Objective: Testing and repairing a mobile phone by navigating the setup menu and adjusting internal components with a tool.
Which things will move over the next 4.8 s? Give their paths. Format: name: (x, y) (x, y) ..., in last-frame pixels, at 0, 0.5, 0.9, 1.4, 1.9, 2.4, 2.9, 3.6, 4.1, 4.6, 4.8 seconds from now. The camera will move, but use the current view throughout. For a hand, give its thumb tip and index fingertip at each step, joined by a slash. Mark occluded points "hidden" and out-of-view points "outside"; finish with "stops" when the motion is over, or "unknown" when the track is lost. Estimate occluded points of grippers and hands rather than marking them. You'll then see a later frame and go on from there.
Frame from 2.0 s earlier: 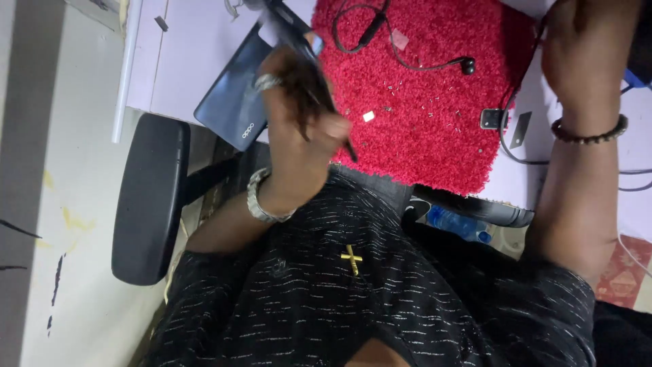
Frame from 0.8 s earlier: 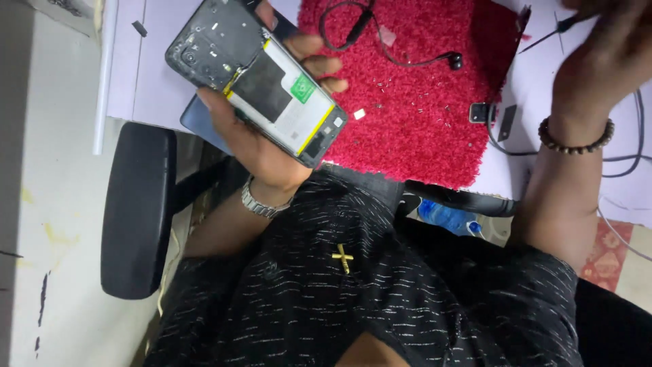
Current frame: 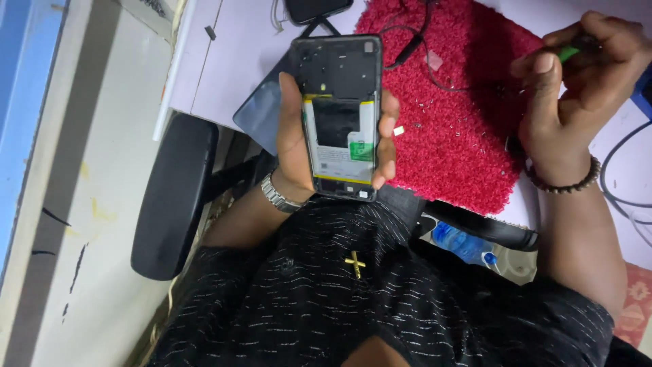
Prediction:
smartphone with back cover removed: (339, 117) (345, 116) (352, 108) (353, 107) (347, 110) (348, 110) (346, 101) (396, 74) (374, 83) (373, 75) (372, 76)
green-handled screwdriver: (563, 55) (566, 56) (566, 57) (566, 58) (562, 57) (561, 58) (552, 57) (555, 52) (455, 145) (431, 137) (431, 139)
left hand: (282, 78)/(393, 104) (285, 85)/(399, 109) (289, 86)/(398, 87) (291, 86)/(399, 85) (287, 84)/(396, 94) (289, 83)/(396, 94) (275, 77)/(394, 67) (372, 81)/(367, 60) (320, 79)/(343, 43) (308, 77)/outside (306, 77)/(324, 1)
right hand: (551, 54)/(586, 32) (553, 56)/(590, 33) (551, 55)/(589, 31) (551, 59)/(587, 31) (547, 57)/(581, 30) (546, 59)/(581, 31) (540, 58)/(576, 29) (540, 58)/(573, 26) (427, 138)/(443, 86) (411, 139)/(422, 84) (410, 141)/(421, 82)

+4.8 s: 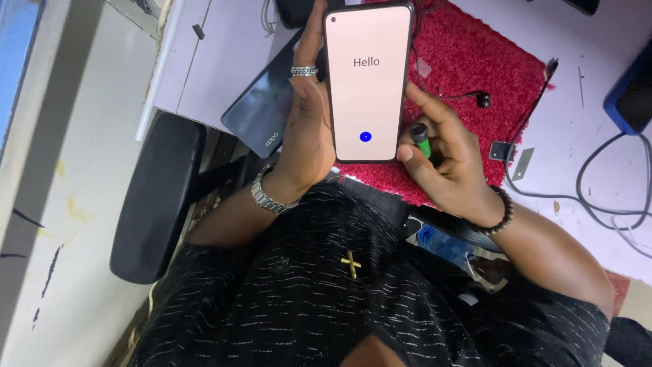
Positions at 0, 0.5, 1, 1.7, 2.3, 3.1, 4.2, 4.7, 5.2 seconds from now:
smartphone with back cover removed: (367, 83) (366, 81) (367, 86) (366, 84) (367, 87) (364, 92) (431, 85) (437, 88) (436, 92)
green-handled screwdriver: (423, 146) (418, 144) (420, 146) (419, 144) (418, 145) (451, 69) hidden hidden hidden
left hand: (301, 81)/(320, 5) (297, 81)/(320, 6) (298, 90)/(324, 10) (301, 82)/(318, 7) (308, 88)/(323, 10) (314, 97)/(313, 6) (430, 179)/(382, 86) (428, 181)/(376, 86) (430, 193)/(382, 81)
right hand: (402, 147)/(414, 89) (398, 148)/(411, 88) (399, 150)/(413, 92) (396, 145)/(412, 85) (396, 145)/(408, 91) (461, 84)/(477, 32) (507, 65)/(409, 46) (511, 66)/(411, 51) (517, 74)/(397, 66)

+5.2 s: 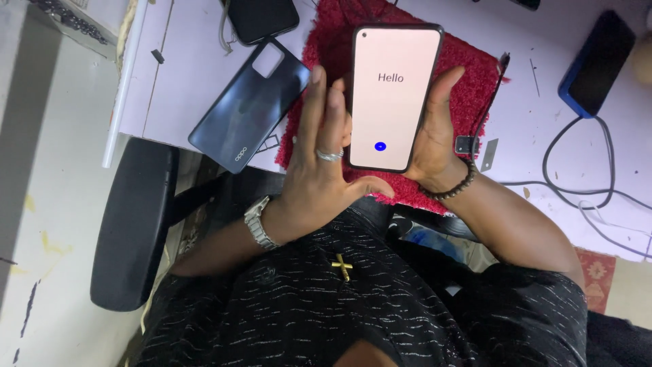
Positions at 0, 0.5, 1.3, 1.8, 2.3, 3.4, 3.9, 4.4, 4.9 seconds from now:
smartphone with back cover removed: (390, 98) (376, 106) (375, 108) (376, 109) (373, 107) stops
left hand: (397, 194)/(332, 93) (330, 148)/(334, 70) (316, 157)/(330, 70) (308, 160)/(331, 73) (296, 123)/(314, 61) (308, 133)/(319, 65) (296, 145)/(322, 62) (299, 143)/(321, 63) (299, 149)/(321, 65)
right hand: (461, 75)/(352, 76) (435, 81)/(345, 86) (441, 79)/(334, 106) (447, 81)/(336, 93) (420, 108)/(351, 81) (415, 109)/(342, 89) (419, 112)/(342, 95) stops

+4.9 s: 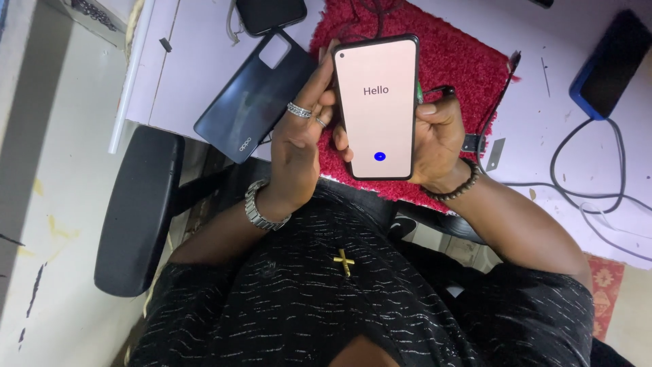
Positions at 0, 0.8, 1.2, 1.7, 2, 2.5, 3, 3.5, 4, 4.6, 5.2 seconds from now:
smartphone with back cover removed: (377, 108) (376, 107) (377, 109) (377, 109) (374, 108) (376, 109) (394, 96) (417, 86) (410, 97) (402, 95) (404, 92)
left hand: (303, 143)/(328, 61) (323, 130)/(329, 67) (297, 143)/(329, 59) (297, 139)/(329, 57) (305, 136)/(344, 82) (299, 139)/(327, 57) (311, 140)/(331, 58) (411, 107)/(412, 50) (332, 27)/(395, 32) (320, 26)/(375, 29) (316, 24)/outside
right hand: (423, 114)/(347, 93) (422, 105)/(351, 85) (425, 111)/(345, 88) (423, 109)/(345, 88) (423, 108)/(346, 86) (467, 78)/(334, 91) (481, 75)/(348, 79) (496, 76)/(401, 36) (487, 84)/(364, 90) (476, 82)/(363, 81) (478, 81)/(364, 76)

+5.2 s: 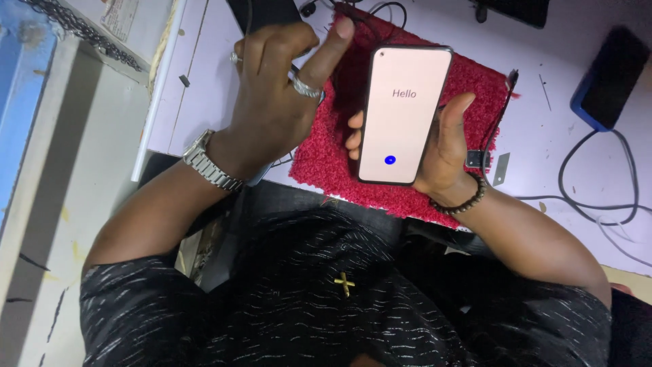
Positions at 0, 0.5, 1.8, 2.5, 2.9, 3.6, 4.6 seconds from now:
smartphone with back cover removed: (401, 114) (401, 105) (382, 127) (381, 126) (381, 129) (382, 129) (378, 123)
left hand: (316, 57)/(340, 29) (404, 203)/(346, 83) (368, 175)/(340, 86) (363, 171)/(342, 88) (364, 174)/(342, 88) (366, 174)/(341, 91) (365, 170)/(334, 86)
right hand: (471, 102)/(363, 101) (479, 112)/(371, 70) (393, 153)/(410, 85) (389, 147)/(410, 93) (388, 152)/(407, 93) (387, 154)/(411, 96) (390, 158)/(409, 68)

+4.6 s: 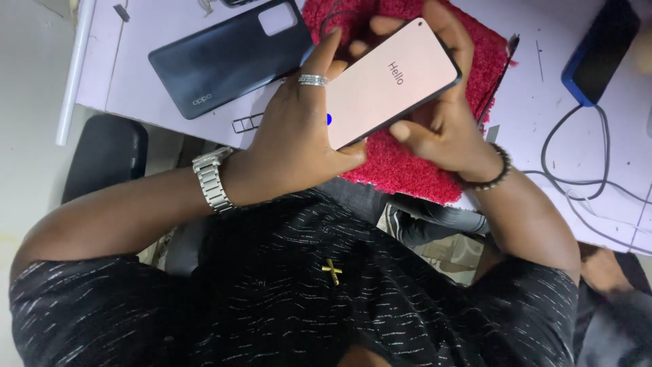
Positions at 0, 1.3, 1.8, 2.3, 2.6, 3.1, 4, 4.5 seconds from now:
smartphone with back cover removed: (383, 87) (350, 73) (349, 66) (351, 68) (356, 70) (356, 68) (358, 73) (361, 73)
green-handled screwdriver: hidden (495, 77) (438, 83) (448, 84) (448, 82) (446, 85) (444, 73) (441, 81)
left hand: (359, 142)/(332, 35) (372, 133)/(339, 57) (366, 132)/(330, 56) (375, 140)/(327, 54) (373, 140)/(329, 55) (374, 140)/(335, 57) (377, 151)/(330, 56) (377, 151)/(330, 56)
right hand: (397, 129)/(430, 16) (437, 68)/(465, 53) (387, 91)/(409, 79) (389, 83)/(416, 75) (394, 90)/(413, 81) (393, 92)/(411, 85) (397, 91)/(409, 82) (390, 99)/(405, 90)

